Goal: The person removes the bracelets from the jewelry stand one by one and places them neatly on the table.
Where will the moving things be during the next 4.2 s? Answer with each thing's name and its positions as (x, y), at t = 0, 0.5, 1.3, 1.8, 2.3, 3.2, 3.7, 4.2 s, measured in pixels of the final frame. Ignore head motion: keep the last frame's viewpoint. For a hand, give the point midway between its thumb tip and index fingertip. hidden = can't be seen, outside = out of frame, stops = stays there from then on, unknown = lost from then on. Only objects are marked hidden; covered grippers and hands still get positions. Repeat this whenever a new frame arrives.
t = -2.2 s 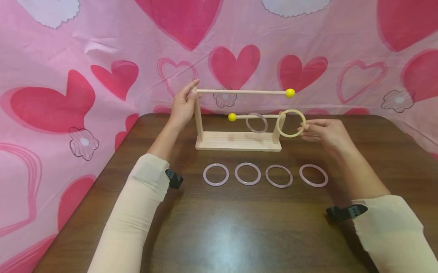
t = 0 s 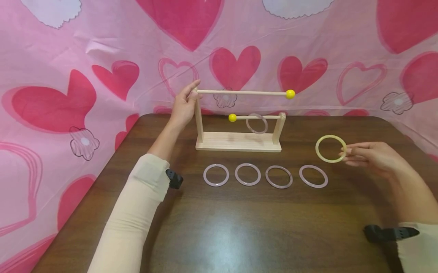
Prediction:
yellow bangle: (331, 149) (340, 156) (345, 167) (349, 174) (350, 176) (353, 180) stops
right hand: (350, 151) (359, 157) (367, 166) (370, 172) unknown

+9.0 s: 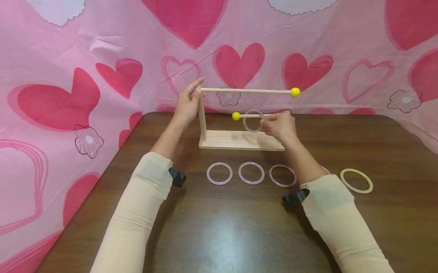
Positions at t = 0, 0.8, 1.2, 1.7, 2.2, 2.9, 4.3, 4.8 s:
translucent pale lilac bangle: (254, 121) (246, 119) (242, 118) (241, 117) (245, 113) (260, 113) (296, 116) (307, 119)
right hand: (263, 121) (255, 118) (251, 118) (253, 116) (258, 114) (274, 113) (309, 116) (321, 120)

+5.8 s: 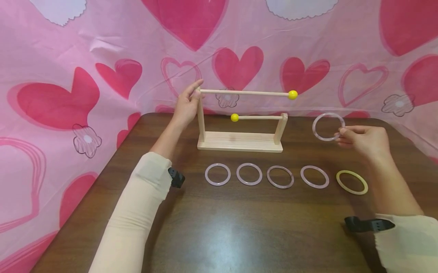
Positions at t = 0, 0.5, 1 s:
translucent pale lilac bangle: (328, 127) (339, 133) (349, 137)
right hand: (343, 128) (353, 135) (362, 139)

